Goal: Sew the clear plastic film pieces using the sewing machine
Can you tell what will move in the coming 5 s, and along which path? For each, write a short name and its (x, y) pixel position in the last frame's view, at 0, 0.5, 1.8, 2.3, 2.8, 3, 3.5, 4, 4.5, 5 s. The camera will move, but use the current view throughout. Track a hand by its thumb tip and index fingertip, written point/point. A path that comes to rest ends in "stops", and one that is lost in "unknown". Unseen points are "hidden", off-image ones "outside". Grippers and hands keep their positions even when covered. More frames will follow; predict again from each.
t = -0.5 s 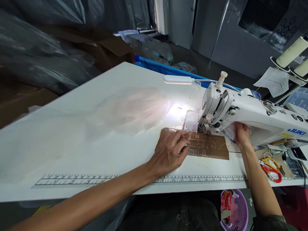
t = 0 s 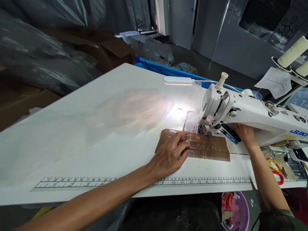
blue-handled thread snips: (230, 136) (232, 141) hidden hidden hidden (248, 158) stops
clear plastic film piece: hidden hidden hidden hidden hidden hidden hidden hidden (157, 112) (186, 146)
left hand: (186, 147)/(189, 149) (187, 149)/(190, 150) (190, 155)/(185, 154) (81, 123)/(90, 112) (137, 142)/(139, 143) (179, 162)/(178, 165) (123, 134)/(120, 136) (126, 104)/(128, 101) (157, 111)/(157, 118) (187, 138)/(185, 136)
right hand: (233, 121)/(233, 122) (234, 143)/(232, 143) unknown

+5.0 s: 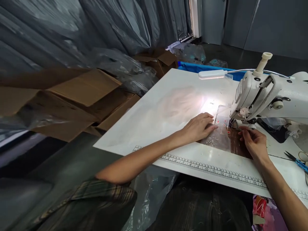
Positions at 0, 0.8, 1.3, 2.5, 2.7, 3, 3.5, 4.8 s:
clear plastic film piece: (218, 137) (214, 144) (202, 114) (202, 98) (200, 98) (200, 100) (201, 103) (209, 135)
left hand: (218, 130)/(216, 128) (219, 130)/(213, 130) (199, 100)/(201, 101) (202, 97)/(197, 88) (199, 96)/(194, 87) (198, 96)/(191, 86) (201, 97)/(196, 88) (215, 116)/(211, 117)
right hand: (241, 128)/(238, 129) (237, 128)/(218, 128) (197, 111)/(202, 114) (197, 101)/(203, 99) (199, 98)/(204, 99) (200, 99)/(204, 100) (198, 105)/(203, 100) (213, 123)/(218, 135)

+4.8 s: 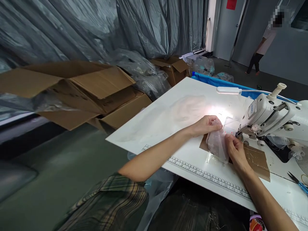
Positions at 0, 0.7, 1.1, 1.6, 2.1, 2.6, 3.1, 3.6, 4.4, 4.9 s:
clear plastic film piece: (218, 144) (226, 150) (225, 145) (224, 146) (224, 148) (225, 148) (225, 150) (227, 151) (227, 155) (229, 151)
left hand: (227, 128)/(220, 127) (232, 152)/(227, 149) (226, 154)/(224, 155) (229, 149)/(229, 141) (228, 151)/(230, 141) (229, 149)/(230, 142) (228, 150)/(231, 142) (228, 153)/(234, 149) (224, 155)/(225, 148) (223, 150)/(222, 150)
right hand: (224, 134)/(225, 146) (239, 154)/(237, 158) (236, 151)/(233, 151) (229, 151)/(228, 152) (230, 151)/(229, 153) (233, 151)/(233, 151) (232, 152)/(230, 153) (235, 152)/(236, 154) (247, 158)/(248, 160) (237, 161)/(238, 170)

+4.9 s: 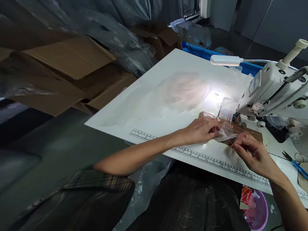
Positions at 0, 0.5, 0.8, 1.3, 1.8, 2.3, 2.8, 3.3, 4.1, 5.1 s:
clear plastic film piece: (225, 134) (227, 134) (227, 136) (223, 127) (224, 135) (218, 125) (219, 127) (221, 130) (221, 126) (222, 128)
left hand: (218, 133)/(217, 133) (221, 130)/(223, 128) (229, 131)/(228, 132) (219, 121)/(219, 123) (228, 146)/(233, 127) (223, 118)/(223, 115) (230, 132)/(228, 132) (229, 131)/(229, 133) (231, 151)/(226, 144) (215, 146)/(217, 146)
right hand: (233, 144)/(233, 152) (241, 130)/(241, 140) (236, 132)/(236, 141) (244, 136)/(237, 145) (228, 144)/(228, 146) (241, 141)/(237, 141) (244, 131)/(239, 132) (237, 146)/(235, 142) (238, 132)/(231, 128) (234, 131)/(224, 124)

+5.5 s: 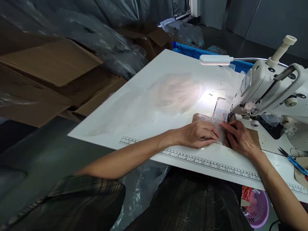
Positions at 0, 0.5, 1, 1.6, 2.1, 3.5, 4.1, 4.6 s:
left hand: (216, 141)/(217, 145) (215, 144)/(215, 146) (216, 145)/(216, 147) (216, 147)/(216, 146) (223, 130)/(222, 126) (224, 126)/(226, 118) (223, 126)/(225, 120) (223, 126)/(229, 119)
right hand: (229, 131)/(219, 124) (231, 133)/(221, 126) (231, 133)/(221, 129) (232, 140)/(222, 137) (231, 140)/(222, 138) (232, 138)/(222, 126) stops

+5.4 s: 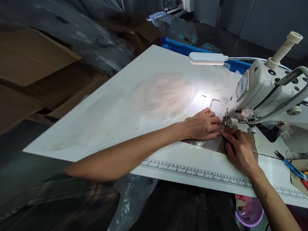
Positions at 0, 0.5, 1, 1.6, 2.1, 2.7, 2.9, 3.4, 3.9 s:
left hand: (220, 131)/(219, 128) (221, 128)/(220, 123) (217, 126)/(215, 125) (217, 133)/(216, 135) (216, 139)/(215, 140) (215, 143)/(214, 144) (214, 148)/(216, 145) (216, 140)/(214, 142) (220, 139)/(220, 135)
right hand: (228, 141)/(220, 133) (227, 140)/(221, 127) (234, 136)/(228, 131) (234, 131)/(228, 129) (229, 135)/(221, 127) (230, 136)/(221, 128) (229, 137)/(220, 131) (234, 133)/(225, 126) (223, 140)/(221, 139)

